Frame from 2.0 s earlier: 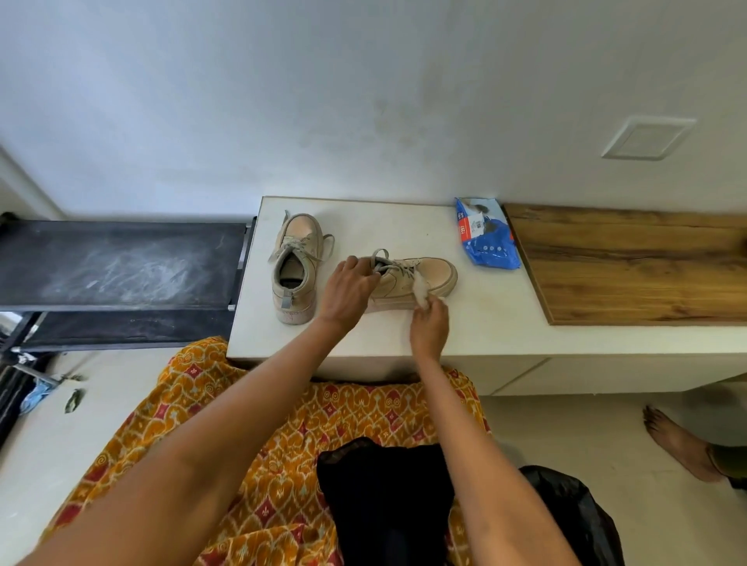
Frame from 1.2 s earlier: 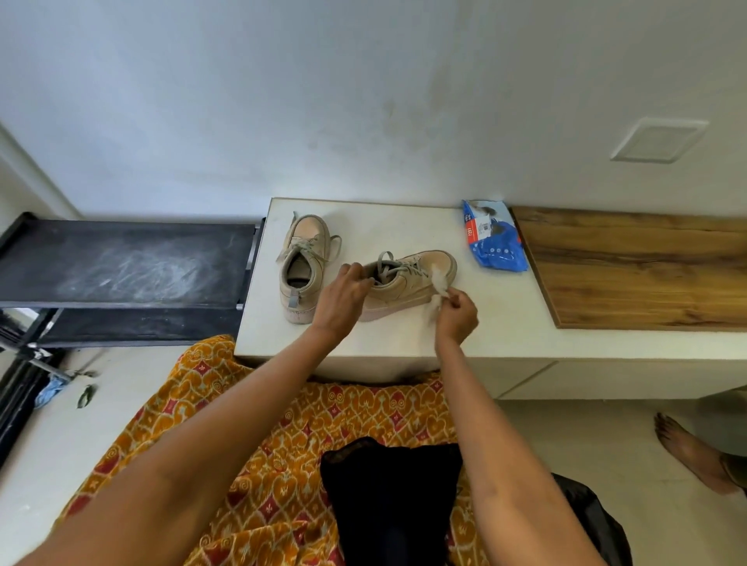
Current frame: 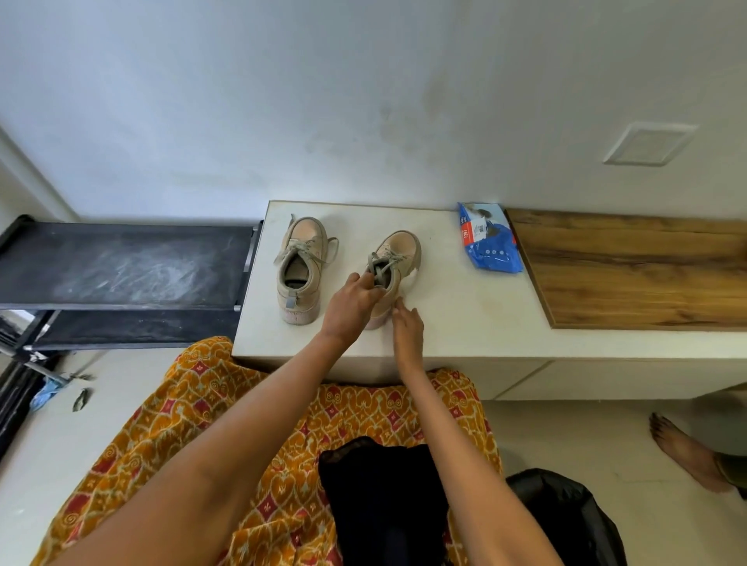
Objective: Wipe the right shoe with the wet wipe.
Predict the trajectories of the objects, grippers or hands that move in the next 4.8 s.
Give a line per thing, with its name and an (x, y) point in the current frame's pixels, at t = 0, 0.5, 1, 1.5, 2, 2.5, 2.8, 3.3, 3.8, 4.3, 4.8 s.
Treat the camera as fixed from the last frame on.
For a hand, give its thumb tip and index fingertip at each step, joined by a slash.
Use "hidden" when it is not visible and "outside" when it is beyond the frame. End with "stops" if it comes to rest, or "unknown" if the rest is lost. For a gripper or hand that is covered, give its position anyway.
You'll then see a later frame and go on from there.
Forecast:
white wet wipe: (407, 284) (410, 269) (411, 275) (411, 277) (399, 302) (400, 302) (407, 300) (409, 296) (409, 272) (400, 300) (409, 295)
left hand: (370, 310)/(377, 301) (371, 306)/(378, 299) (372, 305)/(379, 296) (372, 304)/(379, 297) (371, 305)/(380, 297) (370, 307)/(381, 297) (368, 300)/(377, 291) (387, 307)/(395, 295) (385, 307)/(391, 299) (379, 311)/(387, 301) (383, 317)/(388, 313)
right hand: (392, 309)/(384, 300) (414, 281)/(414, 273) (406, 289)/(413, 285) (416, 281)/(419, 278) (405, 301)/(409, 299) (399, 307)/(405, 300) (411, 301)/(407, 304) (412, 297)/(411, 288) (415, 286)/(413, 274) (399, 310)/(396, 303) (413, 293)/(404, 286)

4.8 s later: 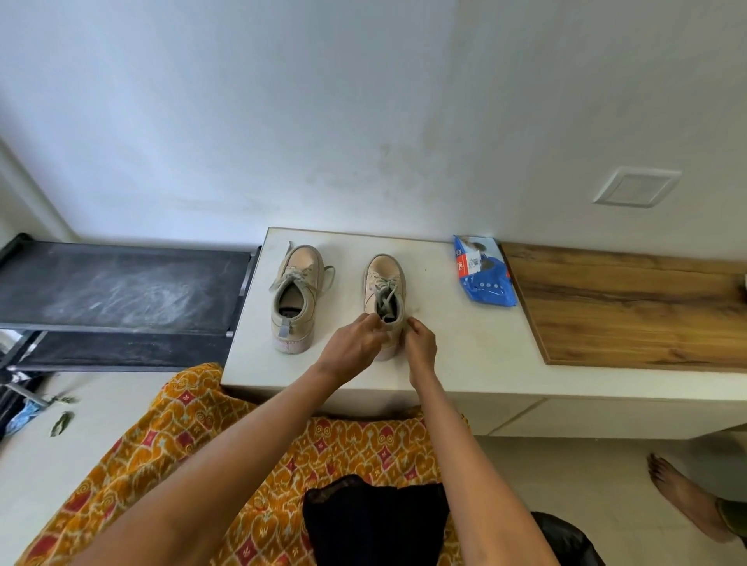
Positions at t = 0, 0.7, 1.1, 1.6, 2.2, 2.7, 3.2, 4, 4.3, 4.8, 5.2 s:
white wet wipe: (403, 327) (410, 329) (394, 350) (390, 349) (392, 350) (401, 346) (411, 330) (421, 325) (380, 344) (387, 311) (381, 317)
left hand: (376, 349)/(381, 344) (382, 328)/(385, 324) (385, 326)/(393, 321) (377, 318)/(393, 313) (387, 324)/(398, 312) (380, 319)/(397, 310) (382, 320)/(398, 310) (385, 326)/(394, 305) (372, 343)/(371, 343) (378, 317)/(378, 314) (378, 332)/(379, 330)
right hand: (407, 325)/(398, 317) (408, 325)/(404, 318) (395, 343)/(398, 344) (393, 341)/(399, 344) (394, 341)/(405, 339) (405, 343)/(408, 339) (413, 332)/(415, 326) (423, 325)/(423, 323) (390, 342)/(390, 338) (397, 317)/(398, 311) (400, 317)/(399, 311)

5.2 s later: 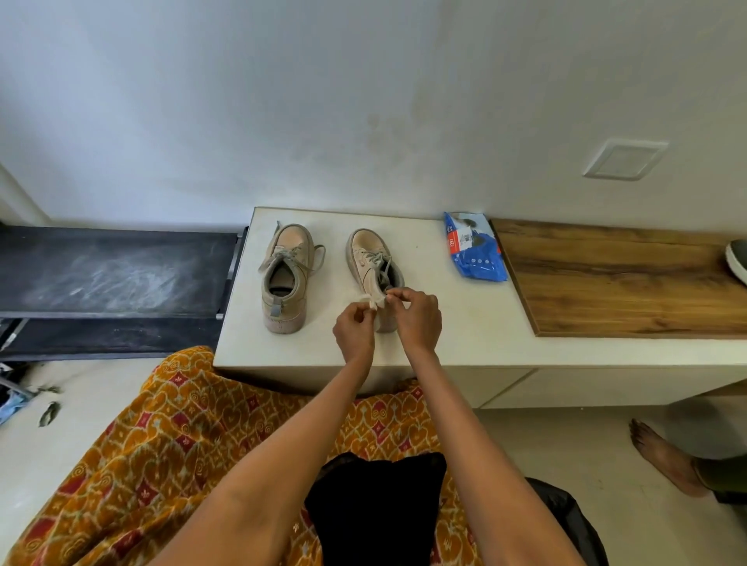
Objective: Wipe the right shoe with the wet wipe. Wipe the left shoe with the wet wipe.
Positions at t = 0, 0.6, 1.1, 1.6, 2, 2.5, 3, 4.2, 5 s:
beige lace-up sneaker: (375, 274) (375, 275) (375, 270) (374, 256) (377, 258) (371, 253) (364, 235) (361, 246) (361, 246)
beige lace-up sneaker: (286, 279) (286, 279) (286, 279) (286, 279) (286, 279) (286, 279) (286, 279) (291, 281) (285, 301)
white wet wipe: (373, 294) (376, 308) (359, 287) (375, 272) (369, 262) (371, 272) (357, 274) (377, 322) (377, 322)
left hand: (371, 309)/(372, 308) (372, 314)/(371, 312) (360, 291)/(353, 288) (374, 278)/(372, 271) (369, 264)/(367, 261) (359, 280)/(365, 275) (346, 265)/(351, 262) (281, 252)/(291, 227) (260, 272)/(266, 281)
right hand: (393, 293)/(391, 288) (391, 294)/(391, 289) (391, 291)/(394, 283) (395, 284)/(397, 277) (395, 284)/(396, 276) (390, 277)/(392, 275) (383, 255)/(386, 243) (306, 277)/(304, 258) (313, 253)/(308, 246)

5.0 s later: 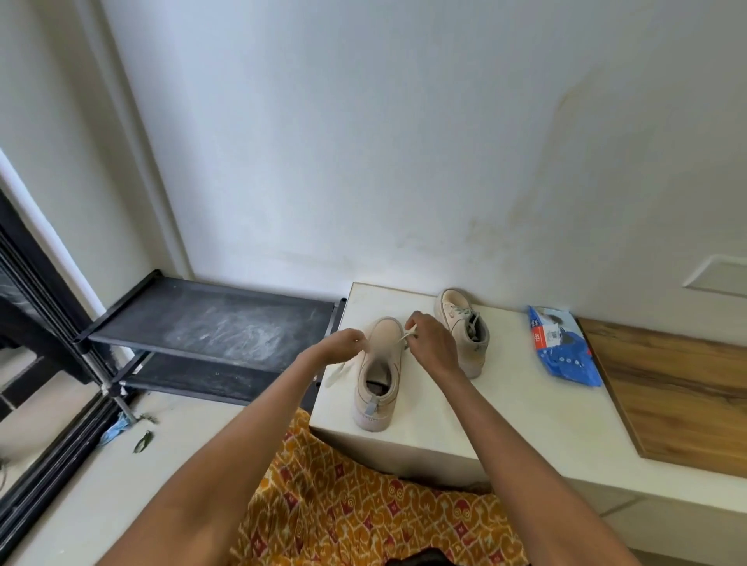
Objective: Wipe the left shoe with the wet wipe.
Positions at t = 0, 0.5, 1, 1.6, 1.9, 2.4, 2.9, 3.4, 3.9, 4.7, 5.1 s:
left hand: (365, 344)/(367, 353) (365, 354)/(358, 361) (368, 362)/(360, 369) (394, 302)/(404, 307) (394, 306)/(406, 303) (391, 336)/(389, 345) (383, 375)/(378, 380) (372, 352)/(371, 356) (383, 375)/(373, 378) (364, 351)/(352, 346) (371, 363)/(366, 363)
right hand: (414, 334)/(410, 327) (424, 333)/(413, 328) (426, 316)/(429, 323) (399, 295)/(400, 280) (398, 299)/(406, 291) (393, 333)/(394, 326) (392, 369)/(391, 362) (383, 363)/(384, 363) (389, 371)/(399, 371) (380, 365)/(380, 358) (386, 375)/(388, 371)

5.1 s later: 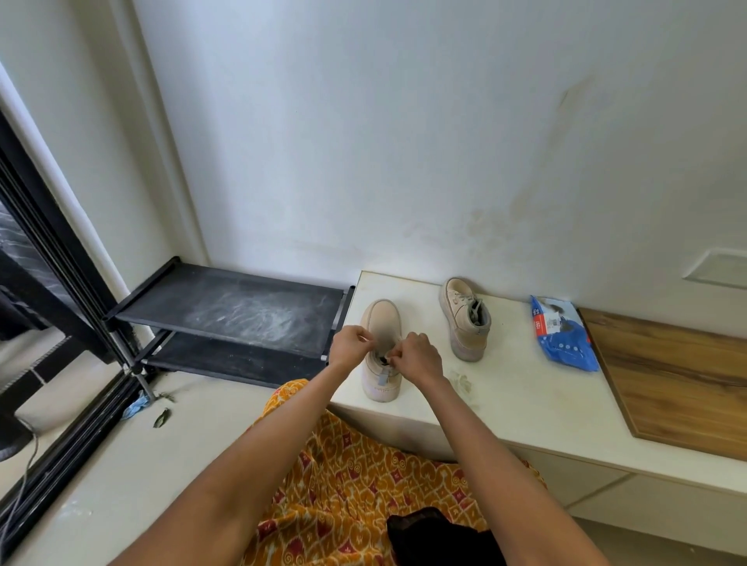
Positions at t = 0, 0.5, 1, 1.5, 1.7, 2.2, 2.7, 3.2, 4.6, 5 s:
white wet wipe: (461, 384) (461, 384) (455, 381) (450, 372) (425, 344) (400, 345) (399, 342) (405, 339) (408, 347) (411, 343)
left hand: (378, 342)/(373, 342) (386, 352)/(383, 359) (405, 374)/(397, 357) (378, 376)/(385, 368) (358, 366)/(362, 362) (357, 386)/(367, 364) (363, 374)/(362, 350) (363, 369)/(366, 347) (367, 358)/(354, 334) (368, 359)/(356, 332)
right hand: (392, 353)/(394, 349) (396, 356)/(390, 356) (458, 384)/(456, 368) (452, 375)/(451, 369) (425, 349)/(427, 344) (404, 351)/(401, 344) (398, 351)/(399, 346) (412, 330)/(411, 330) (416, 352)/(414, 352) (422, 347)/(414, 347)

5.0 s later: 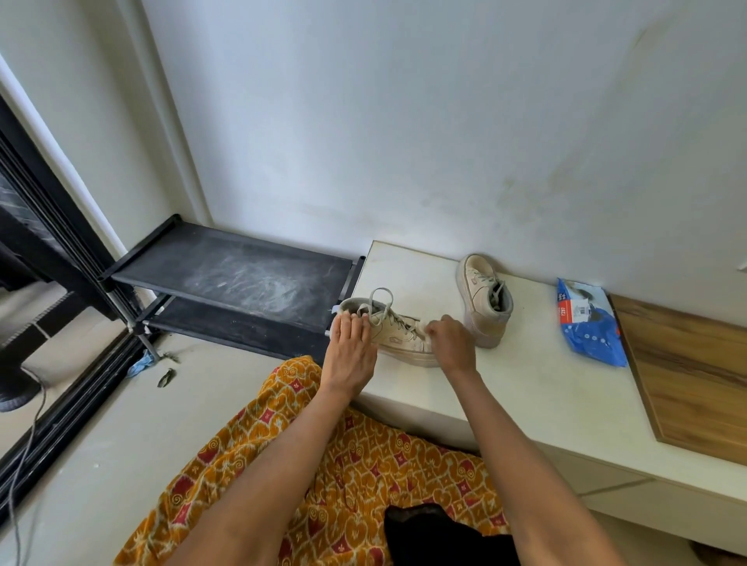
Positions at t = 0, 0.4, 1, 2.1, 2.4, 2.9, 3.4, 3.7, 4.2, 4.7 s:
white wet wipe: (424, 329) (423, 336) hidden (411, 317) (434, 333) (417, 331) (417, 341) (428, 334) (429, 340) (428, 331)
right hand: (434, 331)/(425, 330) (436, 340)/(426, 332) (406, 315)/(395, 311) (421, 318)/(408, 308) (448, 345)/(445, 347) (427, 333)/(420, 333) (421, 342)/(422, 343) (424, 342)/(425, 338) (430, 351)/(425, 344) (426, 342)/(423, 333)

